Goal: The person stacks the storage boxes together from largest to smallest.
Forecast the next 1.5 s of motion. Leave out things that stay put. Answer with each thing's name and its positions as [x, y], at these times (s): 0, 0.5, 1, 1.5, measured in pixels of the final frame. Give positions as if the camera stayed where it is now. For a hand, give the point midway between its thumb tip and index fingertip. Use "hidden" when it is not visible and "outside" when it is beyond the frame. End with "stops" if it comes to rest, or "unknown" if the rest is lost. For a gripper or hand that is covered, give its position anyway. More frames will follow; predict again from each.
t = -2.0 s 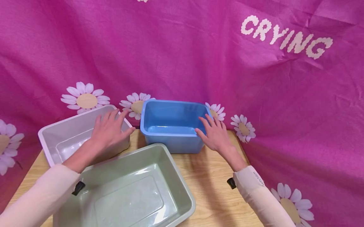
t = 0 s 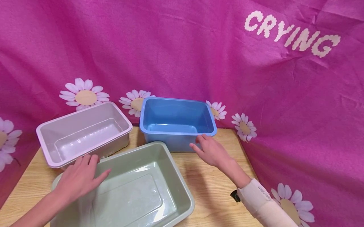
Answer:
left hand: [109, 166] [102, 175] [92, 178] [82, 186]
right hand: [195, 144] [193, 151] [190, 158] [186, 164]

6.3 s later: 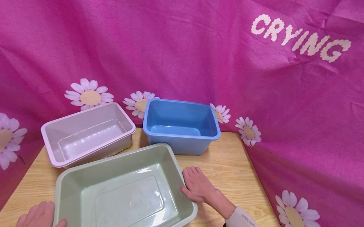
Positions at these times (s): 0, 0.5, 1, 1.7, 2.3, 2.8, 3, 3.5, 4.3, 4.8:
large green plastic storage box: [125, 190] [127, 188] [130, 187] [138, 187] [143, 186] [148, 187] [149, 186] [152, 186] [156, 187] [156, 186]
right hand: [186, 179] [188, 178] [192, 180] [198, 181] [203, 183] [206, 186] [207, 185] [210, 187] [213, 189] [213, 190]

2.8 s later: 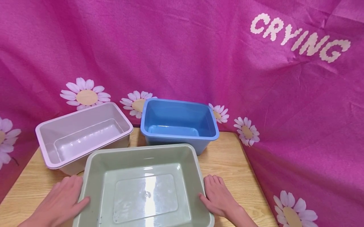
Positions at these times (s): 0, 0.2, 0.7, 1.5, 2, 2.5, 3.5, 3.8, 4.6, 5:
large green plastic storage box: [145, 188] [146, 188] [150, 187] [153, 188] stops
left hand: [93, 189] [95, 187] [101, 183] [106, 180] [107, 178] [109, 177] [109, 175] [110, 174] [112, 169] [119, 162]
right hand: [204, 187] [206, 186] [208, 188] [211, 190] [211, 191] [211, 189] [210, 189] [209, 189] [209, 178] [212, 167]

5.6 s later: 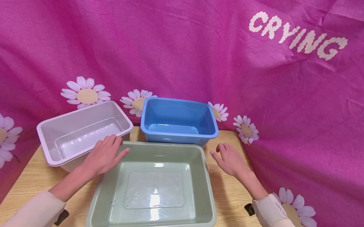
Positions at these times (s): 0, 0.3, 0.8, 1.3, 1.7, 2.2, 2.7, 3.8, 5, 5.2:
left hand: [129, 147] [133, 141] [140, 134] [142, 129] [142, 125] [147, 123] stops
right hand: [216, 151] [216, 146] [216, 138] [218, 133] [217, 130] stops

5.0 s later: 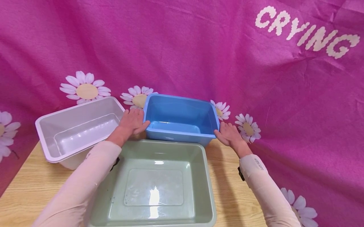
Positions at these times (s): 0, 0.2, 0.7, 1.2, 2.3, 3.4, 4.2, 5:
blue plastic storage box: [180, 119] [180, 119] [180, 118] [179, 115] [178, 111] [178, 107] [174, 110] [172, 120]
left hand: [149, 119] [149, 118] [148, 115] [147, 111] [142, 105] [136, 103] [130, 110] [122, 120]
right hand: [219, 129] [219, 128] [220, 126] [221, 125] [224, 117] [230, 117] [232, 125] [236, 135]

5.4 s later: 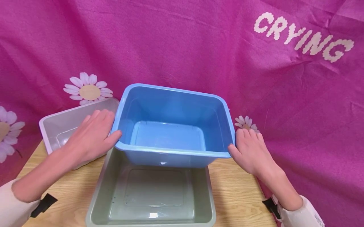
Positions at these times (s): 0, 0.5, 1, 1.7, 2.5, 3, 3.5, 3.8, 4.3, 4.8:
blue plastic storage box: [172, 127] [171, 136] [169, 142] [170, 149] [167, 153] [166, 156] [165, 157] [164, 158] [163, 160] [162, 163]
left hand: [121, 129] [120, 137] [119, 143] [121, 149] [120, 152] [120, 156] [119, 159] [119, 161] [118, 163] [117, 167]
right hand: [236, 143] [237, 152] [235, 159] [232, 163] [230, 167] [226, 169] [223, 171] [223, 172] [220, 174] [218, 176]

